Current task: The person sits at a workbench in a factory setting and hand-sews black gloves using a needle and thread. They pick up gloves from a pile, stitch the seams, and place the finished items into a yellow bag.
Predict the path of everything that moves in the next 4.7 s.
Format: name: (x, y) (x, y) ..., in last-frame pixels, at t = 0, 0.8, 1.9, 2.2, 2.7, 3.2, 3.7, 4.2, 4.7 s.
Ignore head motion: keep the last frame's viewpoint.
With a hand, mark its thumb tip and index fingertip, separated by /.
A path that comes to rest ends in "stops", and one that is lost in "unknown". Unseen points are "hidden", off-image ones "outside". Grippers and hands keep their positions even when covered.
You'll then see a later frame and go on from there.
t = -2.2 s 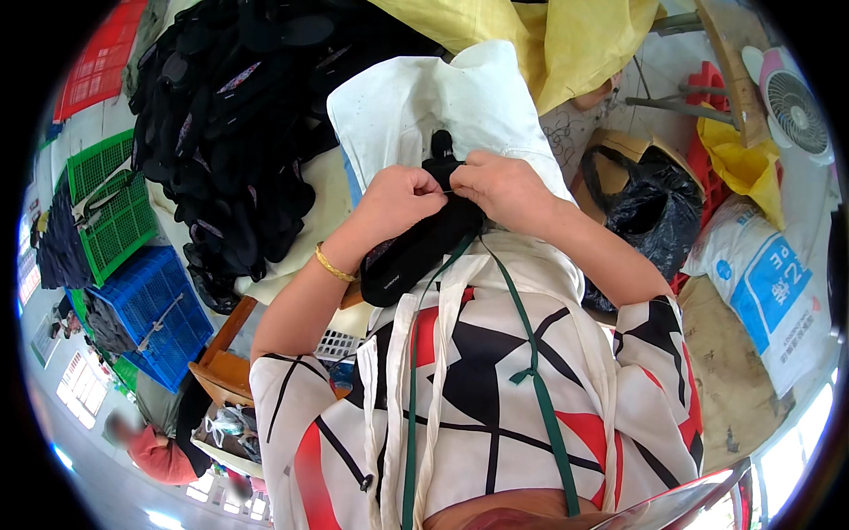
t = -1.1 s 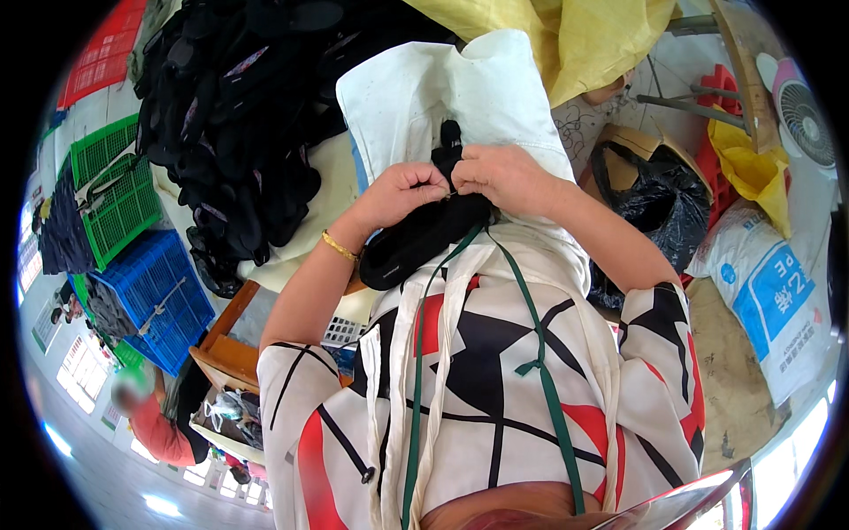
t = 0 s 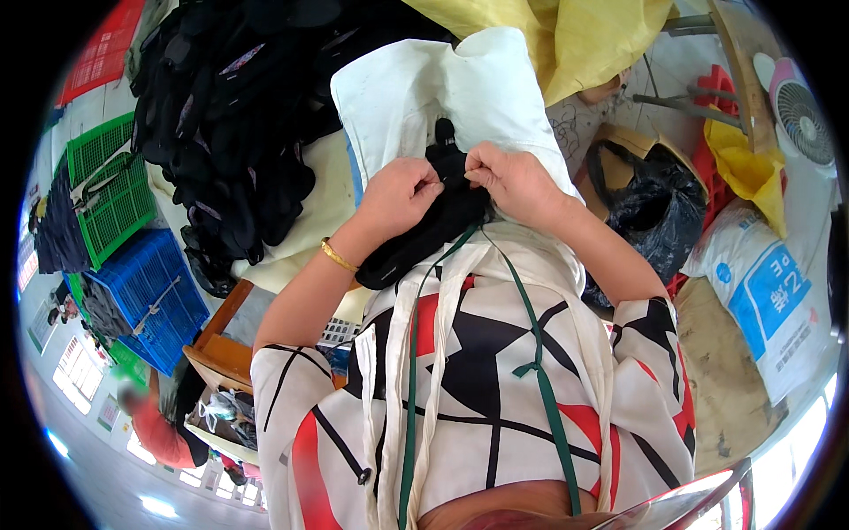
black cloth shoe: (424, 231) (425, 224) (433, 214) (434, 217) (431, 223) (428, 221) (434, 217) (372, 162) (358, 166)
metal thread snips: hidden (485, 210) (507, 205) (519, 195) (464, 198) (477, 202) (471, 205) stops
sewing needle: (467, 180) (485, 194) hidden hidden hidden (423, 178) hidden hidden hidden
left hand: (435, 188)/(429, 183) (445, 181)/(443, 156) (447, 231)/(446, 230) (443, 224)/(447, 225) (447, 233)/(452, 227) (431, 197)/(436, 192) (432, 206)/(423, 208) (383, 200)/(384, 186) (374, 177)/(375, 172)
right hand: (475, 173)/(477, 167) (499, 180)/(502, 176) (522, 227)/(514, 218) (499, 196)/(500, 200) (467, 207)/(484, 193) (471, 211)/(485, 188) (474, 147)/(461, 152) (468, 116)/(465, 122) (400, 144)/(437, 153)

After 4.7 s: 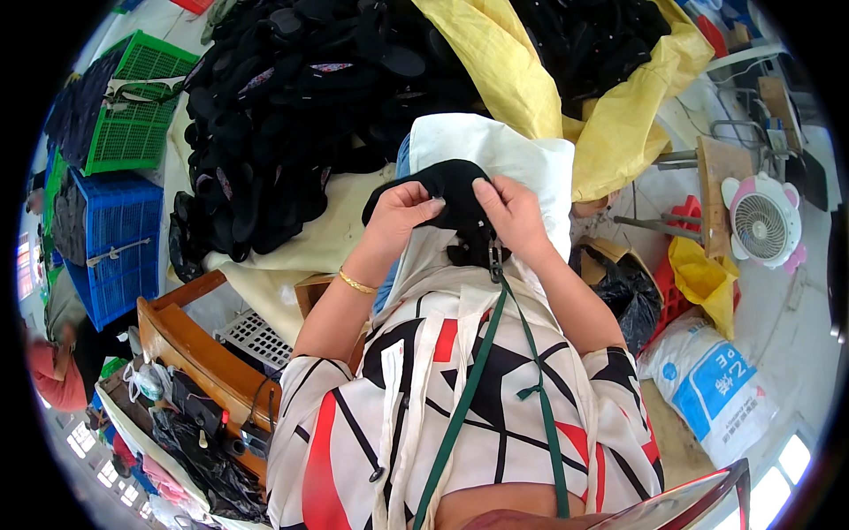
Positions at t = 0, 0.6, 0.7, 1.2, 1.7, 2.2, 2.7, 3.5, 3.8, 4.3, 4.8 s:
sewing needle: hidden hidden hidden (511, 95) (534, 172) (531, 182) (520, 178) (514, 180) (510, 174) (343, 280) (403, 237)
long black thread: hidden hidden hidden (372, 231) (372, 231) (373, 231) (365, 233) (370, 239) (362, 245) (343, 274) (375, 229)
left hand: (439, 203)/(440, 201) (437, 207)/(422, 208) (438, 194)/(429, 190) (441, 211)/(437, 215) (396, 223)/(394, 237) (362, 252)/(366, 259) (359, 253)/(362, 262) (372, 257)/(375, 265) (354, 256)/(360, 264) (326, 275)/(336, 288) (340, 237)/(338, 229)
right hand: (477, 184)/(491, 204) (460, 204)/(472, 216) (474, 183)/(475, 199) (531, 95)/(520, 99) (545, 161)/(538, 163) (546, 177)/(540, 178) (531, 169)/(527, 172) (523, 177)/(521, 179) (516, 170)/(513, 172) (356, 281)/(351, 271) (404, 236)/(409, 241)

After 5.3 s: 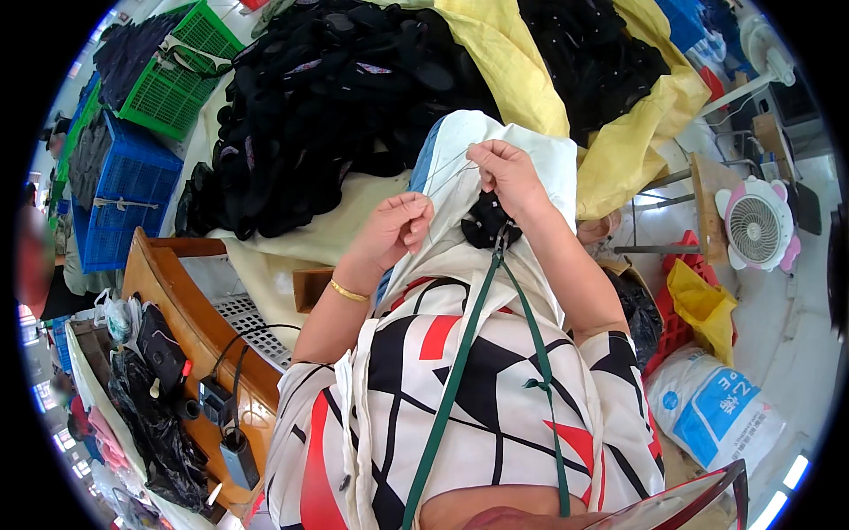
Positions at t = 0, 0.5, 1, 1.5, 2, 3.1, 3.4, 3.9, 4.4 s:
sewing needle: (468, 151) (434, 203) (445, 212) (475, 215) (470, 217) (491, 203) (490, 205) (487, 211) (488, 214)
long black thread: (447, 172) (425, 210) (414, 203) (419, 190) (467, 214) (491, 207) (488, 209) (490, 217) (496, 223)
left hand: (421, 199)/(428, 215) (397, 189)/(402, 203) (358, 168)/(366, 176) (278, 135)/(288, 132) (441, 177)/(457, 189) (485, 221)/(490, 218) (485, 222)/(491, 220) (483, 223)/(487, 221) (479, 222)/(481, 222)
right hand: (469, 150)/(471, 158) (440, 203)/(438, 207) (451, 217)/(452, 220) (477, 215)/(477, 220) (476, 218)/(479, 222) (503, 205)/(497, 207) (500, 208)/(491, 207) (496, 209)/(491, 212) (499, 209)/(496, 213)

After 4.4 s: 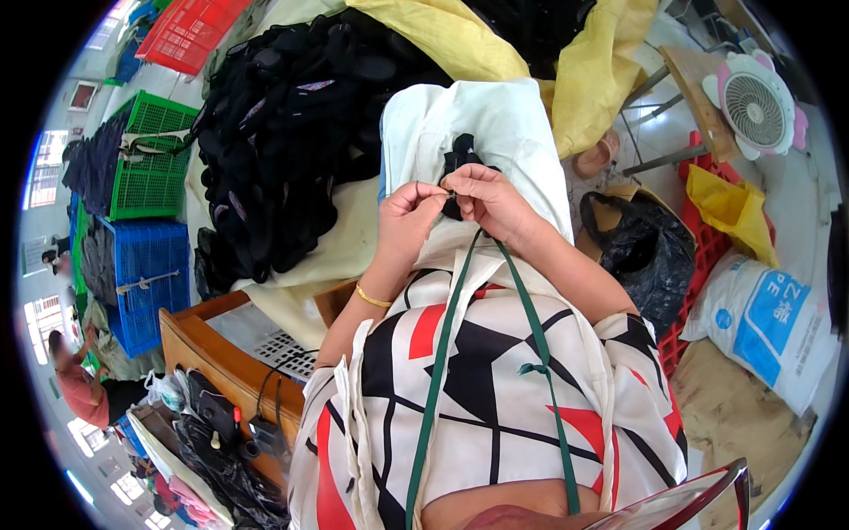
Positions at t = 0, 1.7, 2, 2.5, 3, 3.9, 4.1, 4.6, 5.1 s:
sewing needle: (444, 187) (425, 181) (399, 194) (388, 209) (392, 202) (394, 206) (397, 208) (395, 206) (403, 203)
long black thread: (447, 195) (401, 193) (396, 196) (384, 202) (391, 205) (398, 214) (400, 216) stops
left hand: (440, 198)/(443, 197) (376, 200)/(383, 205) (379, 188)/(392, 199) (410, 233)/(404, 233) (387, 205)/(385, 200) (378, 191)/(386, 200) (378, 191)/(385, 201) (378, 189)/(387, 196) (386, 193)/(394, 197)
right hand: (453, 178)/(453, 182) (426, 179)/(431, 187) (406, 194)/(412, 200) (393, 206)/(397, 212) (399, 209)/(403, 207) (413, 210)/(416, 208) (413, 215)/(419, 213) (419, 207)/(423, 206) (413, 209)/(416, 209)

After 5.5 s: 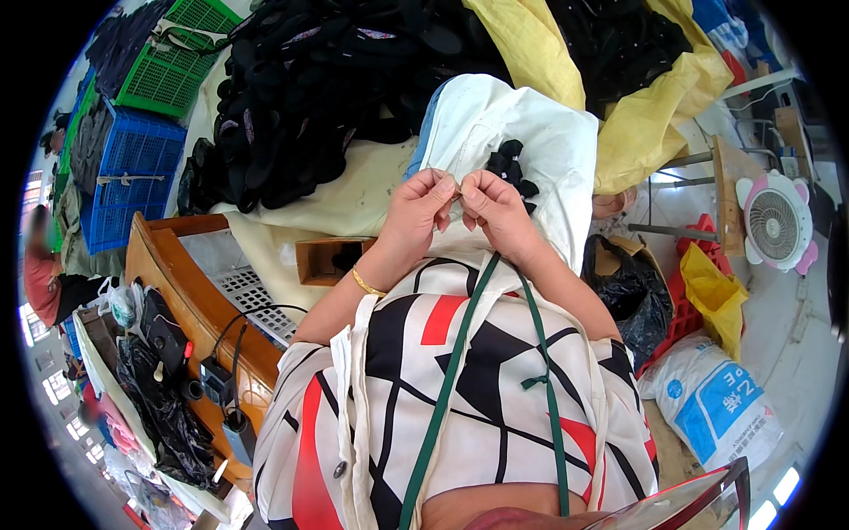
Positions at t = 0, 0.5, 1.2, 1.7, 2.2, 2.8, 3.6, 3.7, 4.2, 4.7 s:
sewing needle: (456, 189) (456, 188) hidden hidden (432, 150) (346, 172) (213, 173) (209, 179) hidden hidden
long black thread: (454, 197) (454, 196) (431, 217) (433, 198) (440, 192) (362, 163) (239, 154) (248, 160) (247, 192) (280, 74)
left hand: (449, 178)/(451, 189) (450, 179)/(452, 188) (384, 143)/(384, 152) (387, 145)/(392, 154) (423, 148)/(427, 151) (344, 176)/(345, 178) (205, 182)/(209, 181) (200, 191)/(205, 186) (168, 238)/(174, 236) (178, 222)/(183, 219)
right hand: (466, 188)/(464, 196) (469, 184)/(466, 193) (466, 231)/(470, 226) (655, 194)/(650, 201) (508, 146)/(504, 144) (374, 143)/(380, 149) (283, 98)/(290, 103) (307, 112)/(315, 117) (349, 99)/(356, 103) unknown

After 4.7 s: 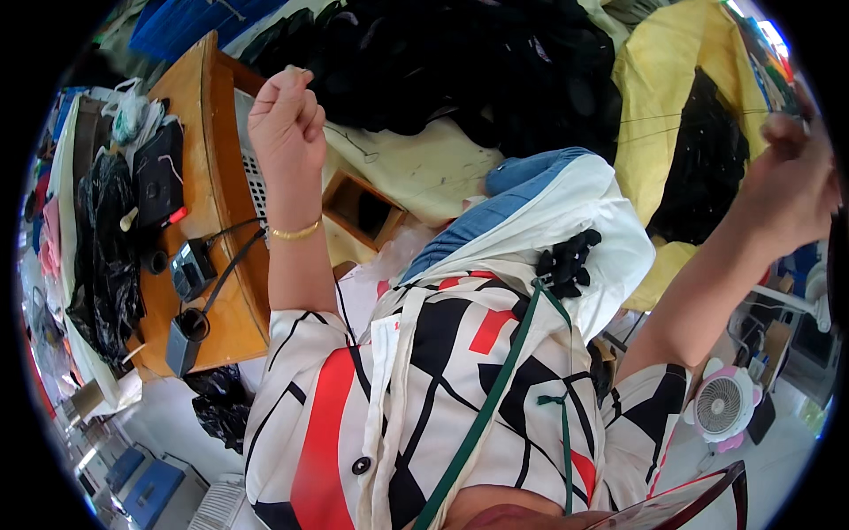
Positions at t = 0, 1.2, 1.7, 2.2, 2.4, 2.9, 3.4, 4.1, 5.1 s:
long black thread: (637, 119) (682, 210) (752, 287) (665, 280) (635, 265) (719, 284) (654, 284) (615, 273) (567, 233)
left hand: (291, 76)/(301, 79) (525, 156)/(505, 167) (681, 175)/(659, 187) (521, 159)/(507, 162) (443, 154)/(440, 153) (702, 248)/(689, 251) (580, 154)/(575, 157) (524, 123)/(519, 122) (534, 174)/(535, 174)

